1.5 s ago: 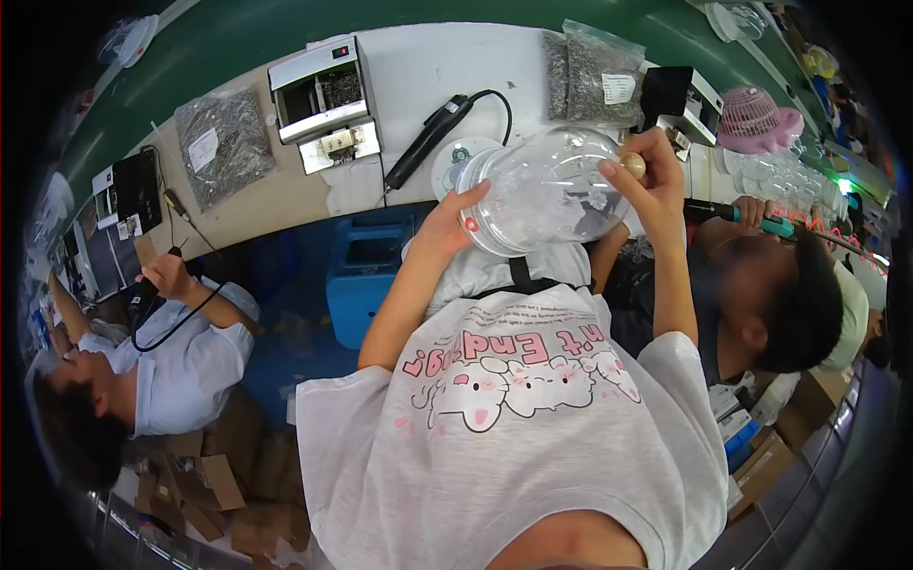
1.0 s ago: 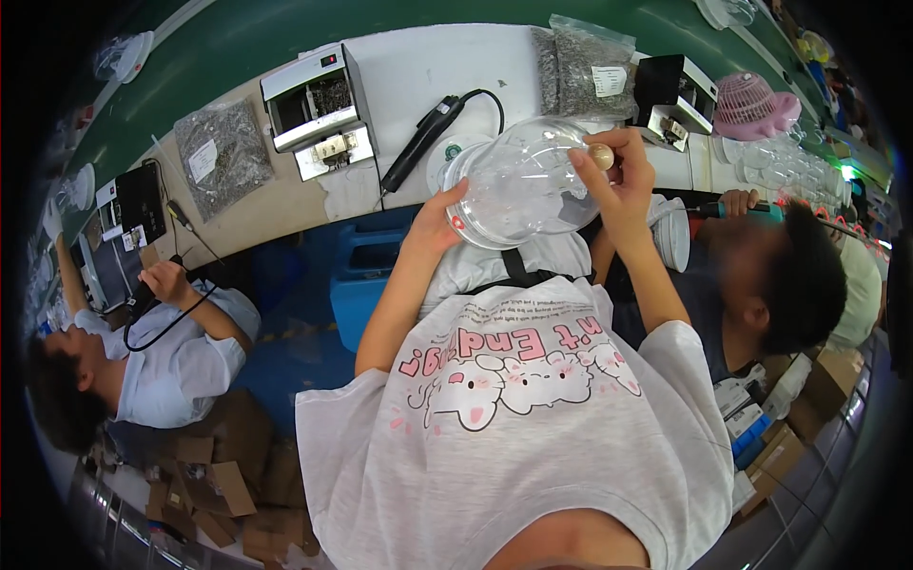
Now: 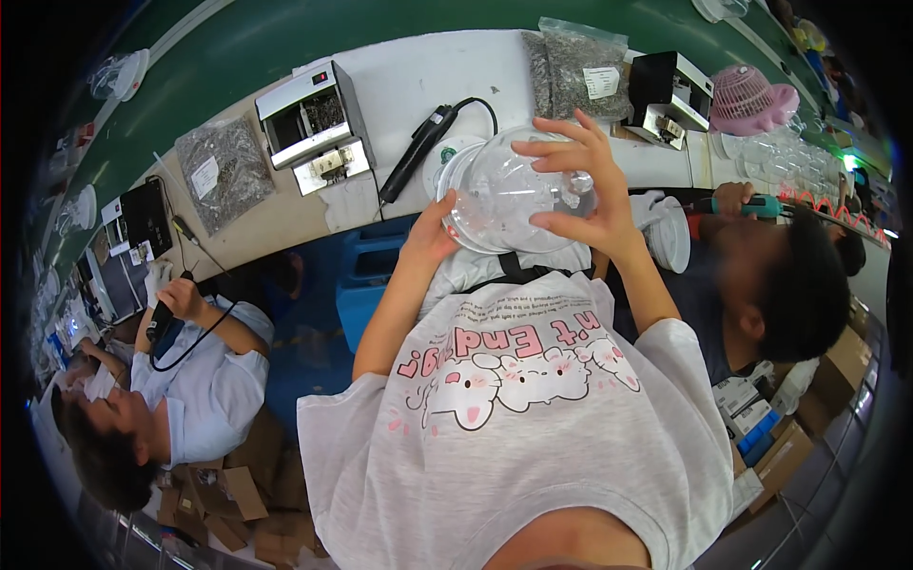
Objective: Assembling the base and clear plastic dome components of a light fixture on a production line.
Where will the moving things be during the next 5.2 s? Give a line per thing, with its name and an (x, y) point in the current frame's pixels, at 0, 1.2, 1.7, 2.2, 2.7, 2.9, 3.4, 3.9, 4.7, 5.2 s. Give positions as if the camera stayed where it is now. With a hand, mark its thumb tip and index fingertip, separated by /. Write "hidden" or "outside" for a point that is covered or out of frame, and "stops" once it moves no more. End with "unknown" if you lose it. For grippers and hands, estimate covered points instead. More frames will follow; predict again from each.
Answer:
clear plastic dome with white rim: (518, 191) (496, 243) (502, 252) (517, 217) (541, 175) (553, 173) (550, 159) stops
left hand: (449, 191)/(470, 183) (463, 252)/(430, 198) (463, 273)/(440, 191) (483, 195)/(471, 165) (521, 138)/(514, 130) (529, 130)/(534, 129) (509, 196)/(494, 163) (529, 207)/(511, 152) (527, 206)/(509, 152) (527, 200)/(513, 140)
right hand: (534, 223)/(537, 168) (530, 191)/(517, 194) (546, 208)/(533, 209) (551, 195)/(538, 187) (561, 189)/(563, 182) (572, 184)/(578, 178) (587, 185)/(614, 144) (568, 197)/(586, 151) (591, 161)/(589, 156) (582, 155)/(583, 151)

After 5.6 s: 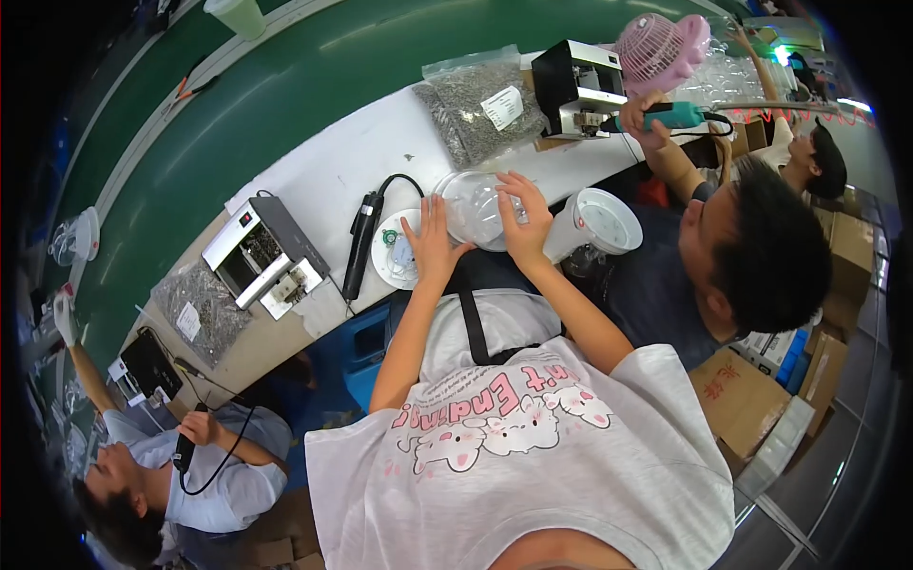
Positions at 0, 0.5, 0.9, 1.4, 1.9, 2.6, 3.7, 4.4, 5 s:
right hand: (501, 194)/(502, 189) (495, 207)/(504, 187) (494, 214)/(501, 182) (489, 202)/(495, 178) (492, 210)/(493, 189) (492, 208)/(493, 190) (485, 206)/(486, 187) stops

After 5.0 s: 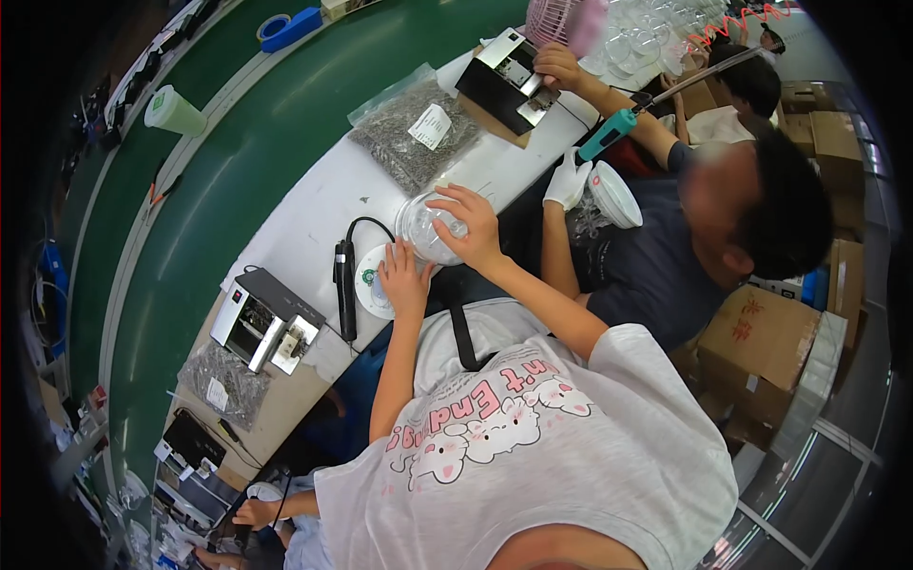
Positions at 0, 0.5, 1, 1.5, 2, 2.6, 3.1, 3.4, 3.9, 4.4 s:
clear plastic dome with white rim: (432, 228) (433, 226) (430, 232) (428, 230) (432, 230) (428, 230) (430, 232) (435, 229) (460, 224) (458, 223)
left hand: (430, 264)/(406, 243) (430, 266)/(409, 245) (441, 272)/(418, 253) (445, 270)/(438, 260) (435, 258)/(425, 253) (442, 262)/(444, 265) (440, 260)/(445, 262) (436, 260)/(441, 261) (412, 238)/(406, 233) (438, 226)/(404, 225)
right hand: (439, 223)/(436, 205) (439, 221)/(435, 204) (444, 224)/(439, 208) (455, 215)/(447, 199) (458, 212)/(454, 193) (459, 215)/(451, 199) (457, 215)/(451, 199) (477, 206)/(472, 178) (492, 210)/(478, 215) (488, 205)/(483, 205)

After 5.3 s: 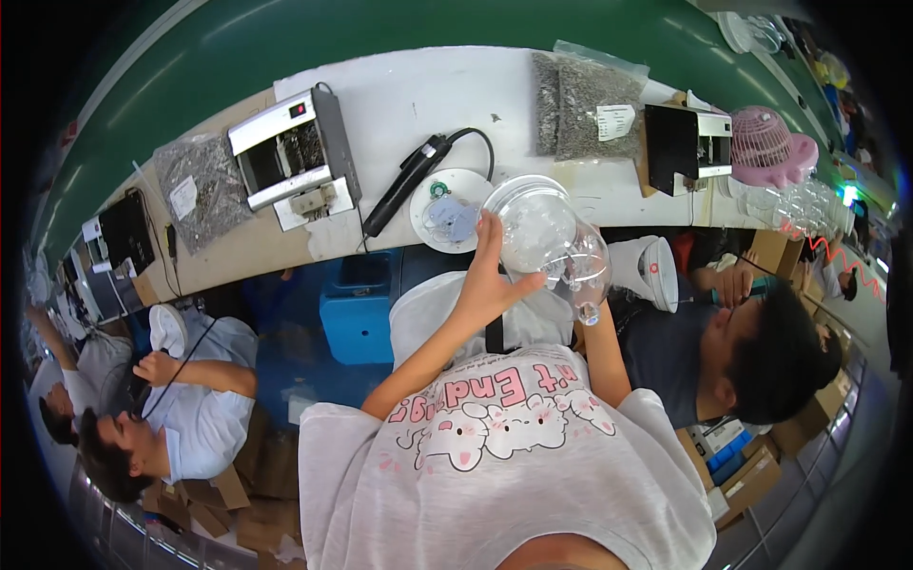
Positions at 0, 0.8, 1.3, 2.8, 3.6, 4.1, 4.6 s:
clear plastic dome with white rim: (544, 239) (534, 259) (477, 249) (465, 249) (498, 174) (485, 156) (441, 420)
white round base plate with green circuit board: (451, 211) (451, 211) (451, 211) hidden (442, 193) (398, 154) (309, 237)
left hand: (542, 281)/(492, 214) (533, 318)/(470, 240) (475, 307)/(426, 249) (434, 301)/(414, 238) (370, 193)/(415, 163) (292, 199)/(359, 131) (290, 358)/(305, 273)
right hand: (572, 238)/(571, 219) (562, 245)/(565, 218) (520, 211)/(508, 203) (491, 196)/(482, 201) (531, 158)/(506, 130) (826, 335)/(799, 42) (613, 519)/(658, 534)

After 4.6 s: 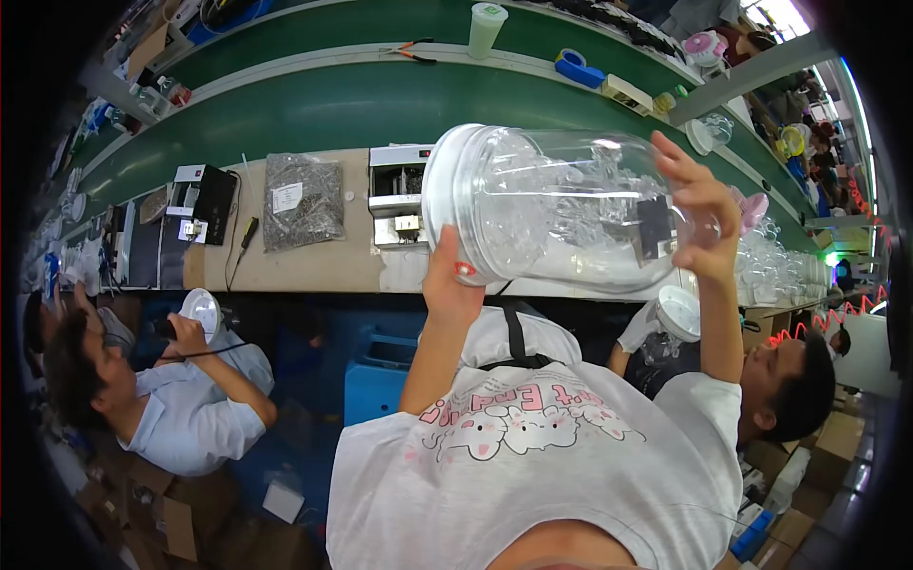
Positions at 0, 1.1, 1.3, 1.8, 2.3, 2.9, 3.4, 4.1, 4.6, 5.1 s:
clear plastic dome with white rim: (564, 208) (547, 264) (550, 265) (537, 200) (568, 201) (622, 299) (619, 297) (624, 297) (615, 318) (557, 331)
white round base plate with green circuit board: (442, 202) (438, 242) (440, 244) (490, 233) (504, 225) (528, 277) (529, 288) (538, 269) (532, 293) (477, 333)
left hand: (438, 228)/(463, 190) (416, 296)/(461, 249) (437, 299)/(471, 249) (443, 207)/(480, 191) (458, 203)/(488, 185) (543, 315)/(520, 246) (535, 278)/(524, 240) (548, 302)/(515, 229) (552, 326)/(517, 251) (440, 299)/(492, 282)
right hand: (673, 260)/(676, 189) (686, 309)/(650, 304) (689, 316)/(651, 316) (593, 146)/(574, 83) (639, 154)/(602, 122) (739, 362)/(719, 337) (732, 308)/(703, 273) (739, 376)/(715, 344) (729, 371)/(701, 346) (631, 311)/(606, 285)

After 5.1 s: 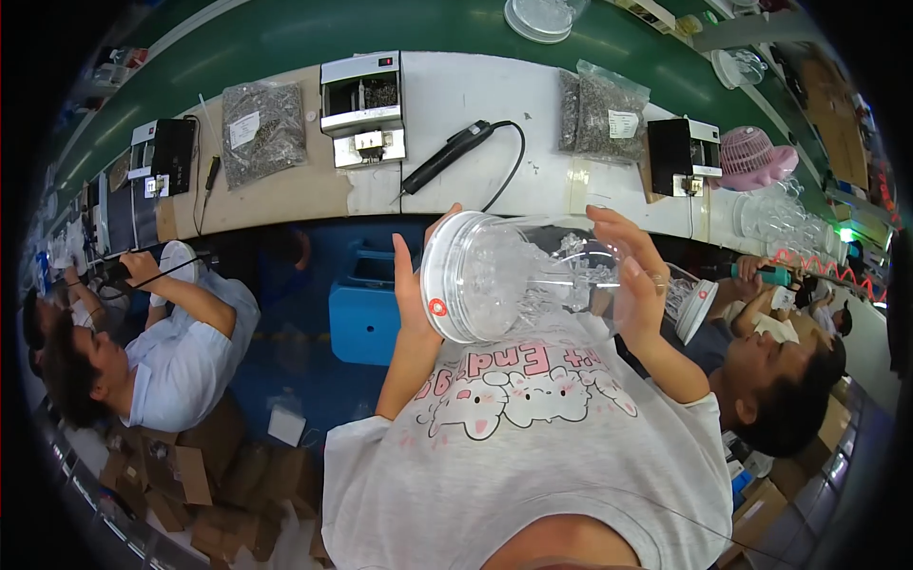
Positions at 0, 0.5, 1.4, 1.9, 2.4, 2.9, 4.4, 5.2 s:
clear plastic dome with white rim: (532, 278) (519, 291) (523, 292) (522, 263) (434, 199) (396, 214) (508, 253) (549, 293)
white round base plate with green circuit board: (435, 276) (426, 292) (409, 290) (402, 273) hidden hidden (476, 298) (453, 301)
left hand: (395, 234)/(461, 209) (423, 258)/(455, 237) (408, 247)/(448, 218) (405, 216)/(442, 191) unknown
right hand: (627, 267)/(598, 227) (622, 267)/(594, 231) (664, 291)/(630, 233) (665, 266)/(627, 173) (557, 225)/outside (508, 261)/(513, 67) (541, 215)/(521, 173) (629, 283)/(626, 254)

